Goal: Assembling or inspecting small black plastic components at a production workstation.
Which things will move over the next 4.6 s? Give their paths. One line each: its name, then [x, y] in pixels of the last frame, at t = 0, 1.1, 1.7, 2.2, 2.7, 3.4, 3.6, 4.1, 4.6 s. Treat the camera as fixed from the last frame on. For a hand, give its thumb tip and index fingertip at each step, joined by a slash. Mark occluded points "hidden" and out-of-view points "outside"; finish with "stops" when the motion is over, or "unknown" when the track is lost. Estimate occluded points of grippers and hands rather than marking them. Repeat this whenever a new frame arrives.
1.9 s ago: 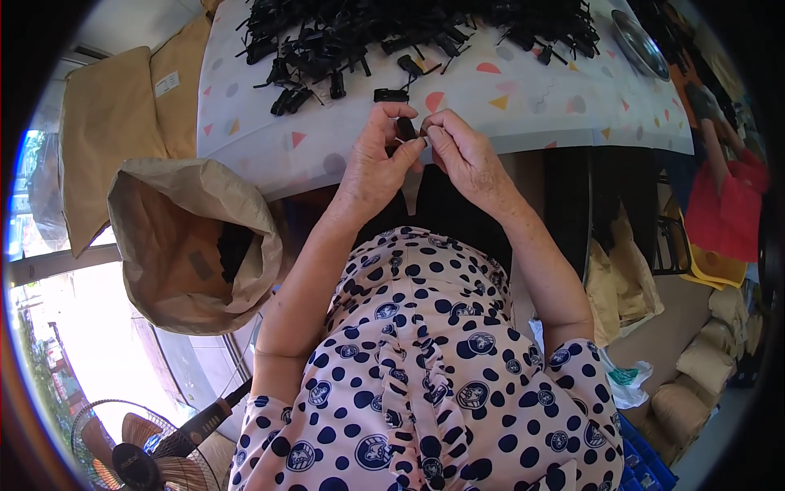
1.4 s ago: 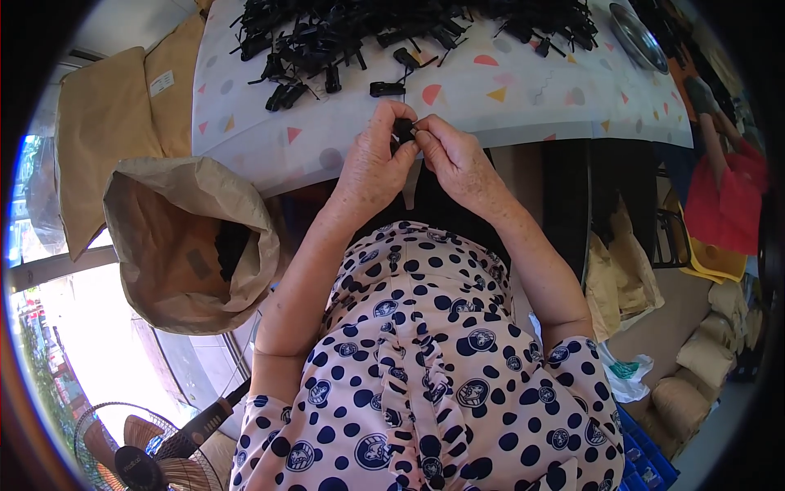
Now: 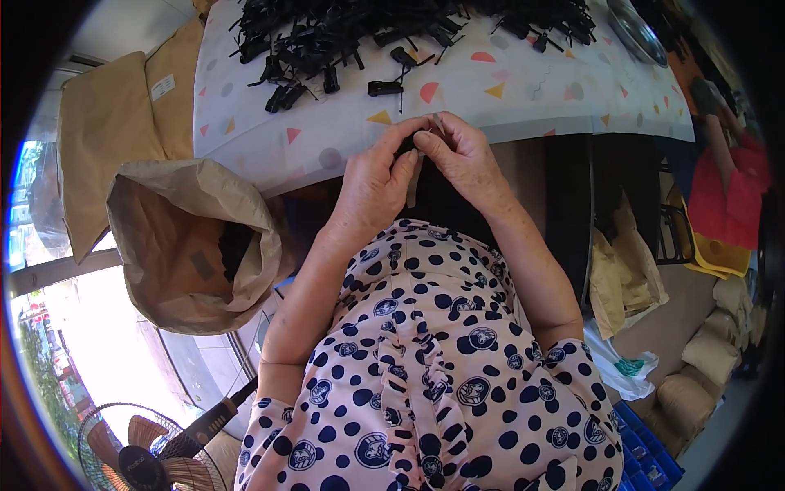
black plastic component: [408, 142] [213, 199] hidden hidden hidden hidden hidden hidden hidden
black plastic component: [384, 87] [384, 86] [380, 69] [382, 117] [383, 128] [377, 131] [370, 126] [373, 144] [399, 151]
small metal trimming blade: [434, 124] hidden hidden [412, 108] [415, 118] [418, 119] [419, 119] [422, 120] [432, 127]
left hand: [412, 152]/[420, 120] [233, 206]/[224, 183] [356, 132]/[331, 91] [392, 139]/[392, 101] [387, 147]/[388, 113] [381, 143]/[377, 120] [380, 135]/[372, 114] [364, 136]/[379, 112] [407, 162]/[415, 129]
right hand: [419, 132]/[411, 123] [399, 113]/[384, 99] [403, 95]/[394, 90] [393, 121]/[397, 119] [391, 127]/[397, 134] [389, 132]/[387, 133] [387, 122]/[379, 125] [402, 127]/[389, 124] [407, 143]/[406, 138]

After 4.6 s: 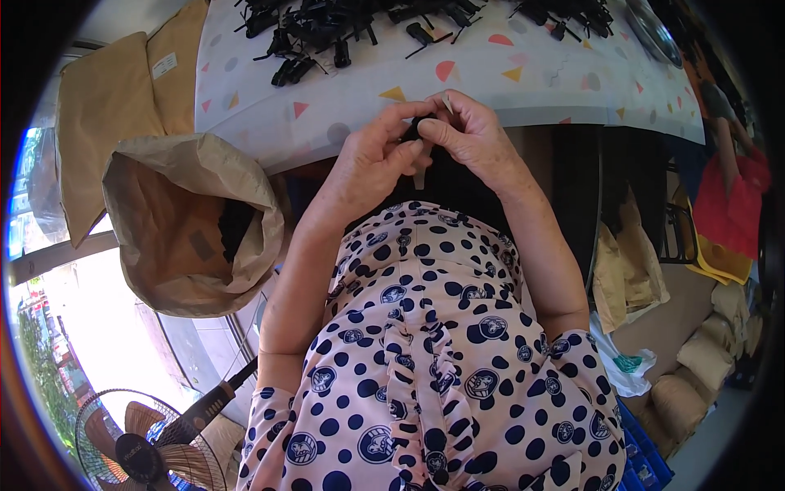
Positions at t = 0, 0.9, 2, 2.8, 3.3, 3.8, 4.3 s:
black plastic component: [413, 129] [416, 116] [380, 148] [387, 171] [380, 170] [372, 169] [364, 168]
black plastic component: [420, 34] [420, 34] [419, 27] [402, 103] [415, 114] [412, 120] [379, 106]
small metal trimming blade: [448, 107] [421, 116] hidden hidden hidden hidden [452, 112]
left hand: [421, 141]/[430, 108] [412, 132]/[415, 99] [373, 116]/[381, 117] [401, 112]/[397, 85] [421, 135]/[418, 102] [408, 132]/[417, 103] [375, 109]/[375, 84]
right hand: [421, 121]/[420, 116] [424, 116]/[408, 105] [438, 43]/[440, 39] [420, 132]/[417, 122] [432, 119]/[417, 105] [419, 123]/[406, 112] [428, 121]/[417, 114]

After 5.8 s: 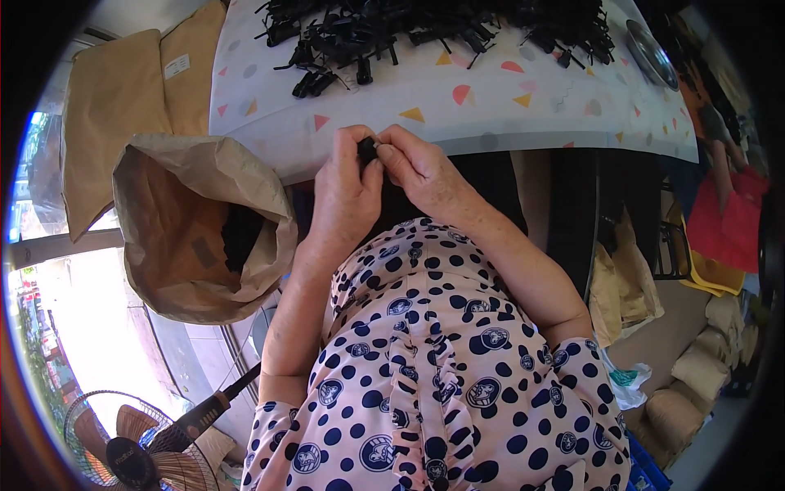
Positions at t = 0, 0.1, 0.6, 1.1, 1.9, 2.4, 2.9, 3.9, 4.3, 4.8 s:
black plastic component: [367, 151] [315, 162] hidden hidden hidden hidden hidden hidden hidden hidden
black plastic component: [364, 71] [364, 71] [374, 73] [431, 117] [417, 163] [410, 160] [397, 142] [423, 158] [413, 154] [282, 175]
small metal trimming blade: hidden hidden hidden [454, 101] [429, 165] [443, 156] [457, 147] [430, 159] [417, 155] hidden
left hand: [374, 163]/[365, 140] [321, 169]/[310, 147] [235, 208]/[222, 186] [404, 152]/[434, 90] [425, 179]/[423, 152] [411, 171]/[411, 148] [392, 141]/[396, 110] [420, 173]/[424, 141] [413, 169]/[414, 137] [286, 185]/[279, 160]
right hand: [380, 148]/[374, 157] [374, 134]/[364, 133] [397, 87]/[370, 77] [440, 101]/[432, 110] [433, 166]/[424, 175] [417, 165]/[411, 168] [438, 152]/[425, 150] [441, 156]/[416, 147] [423, 152]/[404, 144] [358, 123]/[341, 112]

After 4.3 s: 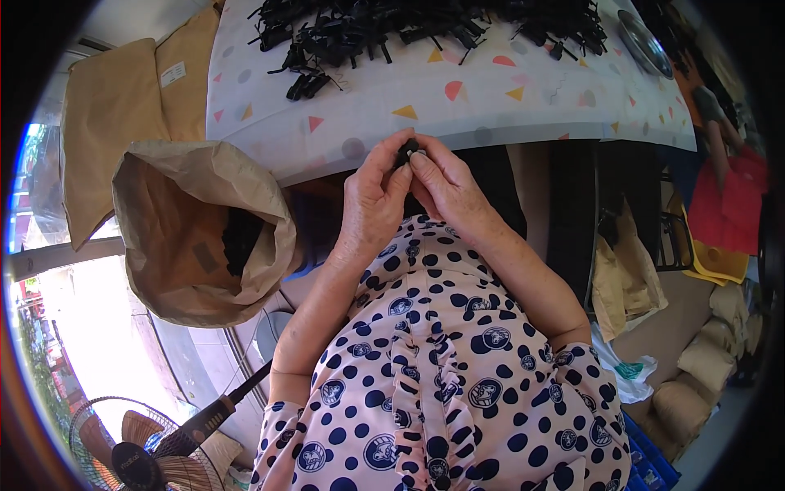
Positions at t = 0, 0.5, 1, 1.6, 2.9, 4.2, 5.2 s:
black plastic component: [406, 152] [279, 178] hidden hidden hidden hidden hidden
black plastic component: [315, 85] [315, 85] [348, 95] [406, 118] [397, 130] [408, 139] [342, 161]
small metal trimming blade: [411, 153] hidden hidden [430, 122] [420, 137] [417, 139] [400, 112]
left hand: [407, 168]/[407, 136] [281, 188]/[274, 163] [230, 236]/[218, 215] [413, 141]/[402, 99] [409, 139]/[405, 110] [409, 155]/[410, 117] [347, 168]/[343, 145]
right hand: [416, 150]/[397, 143] [351, 124]/[334, 114] [393, 102]/[374, 99] [418, 136]/[412, 131] [427, 132]/[414, 134] [427, 134]/[403, 128] [317, 96]/[309, 83]

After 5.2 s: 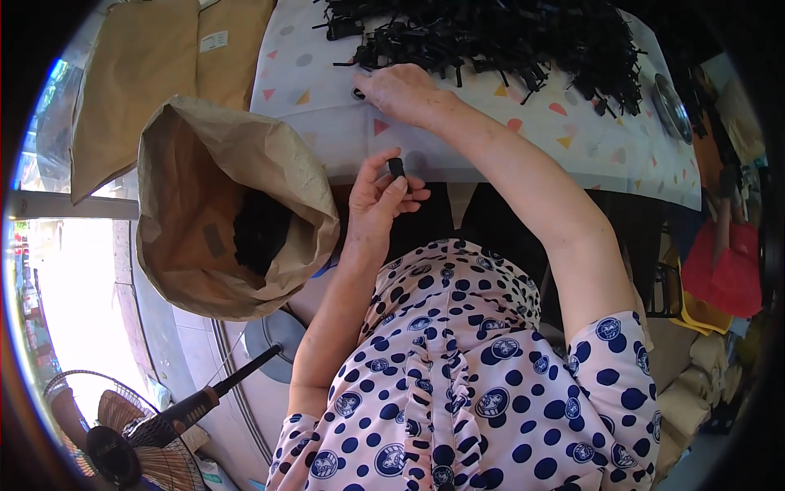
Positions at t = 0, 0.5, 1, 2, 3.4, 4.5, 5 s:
black plastic component: [362, 88] [452, 141] [490, 176] [476, 176] [511, 196] [477, 180] [449, 177]
small metal trimming blade: [462, 136] [456, 122] [487, 160] hidden [507, 176] [462, 180] hidden
left hand: [399, 178]/[397, 154] [431, 173]/[415, 142] [474, 192]/[466, 153] [456, 186]/[457, 161] [483, 205]/[496, 177] [452, 194]/[456, 162] [430, 187]/[437, 157]
right hand: [371, 100]/[364, 85] [440, 129]/[445, 142] [482, 161]/[465, 165] [465, 173]/[459, 178] [488, 188]/[480, 185] [470, 180]/[447, 169] [442, 170]/[423, 163]

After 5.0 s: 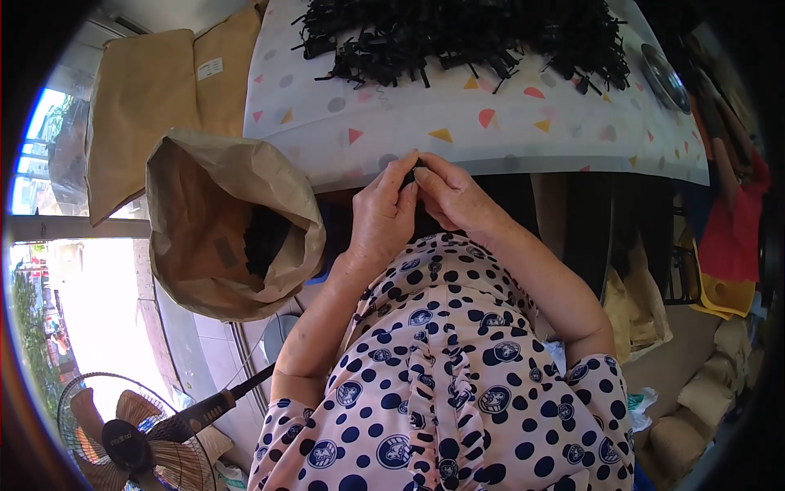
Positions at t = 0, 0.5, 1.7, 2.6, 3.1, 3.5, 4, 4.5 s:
black plastic component: hidden [400, 74] [437, 166] [412, 153] [437, 185] [445, 186] [439, 174] [419, 174]
small metal trimming blade: hidden hidden [458, 158] [452, 158] [466, 163] [468, 172] [446, 175] hidden
left hand: [410, 186]/[413, 156] [261, 233]/[256, 212] [444, 181]/[443, 148] [428, 164]/[425, 146] [429, 175]/[446, 159] [452, 197]/[462, 171] [435, 186]/[444, 157] [417, 181]/[427, 151]
right hand: [419, 168]/[403, 164] [408, 76]/[403, 63] [448, 161]/[448, 173] [449, 159]/[436, 161] [458, 167]/[443, 162] [451, 179]/[439, 173] [455, 172]/[432, 167] [430, 161]/[419, 155]

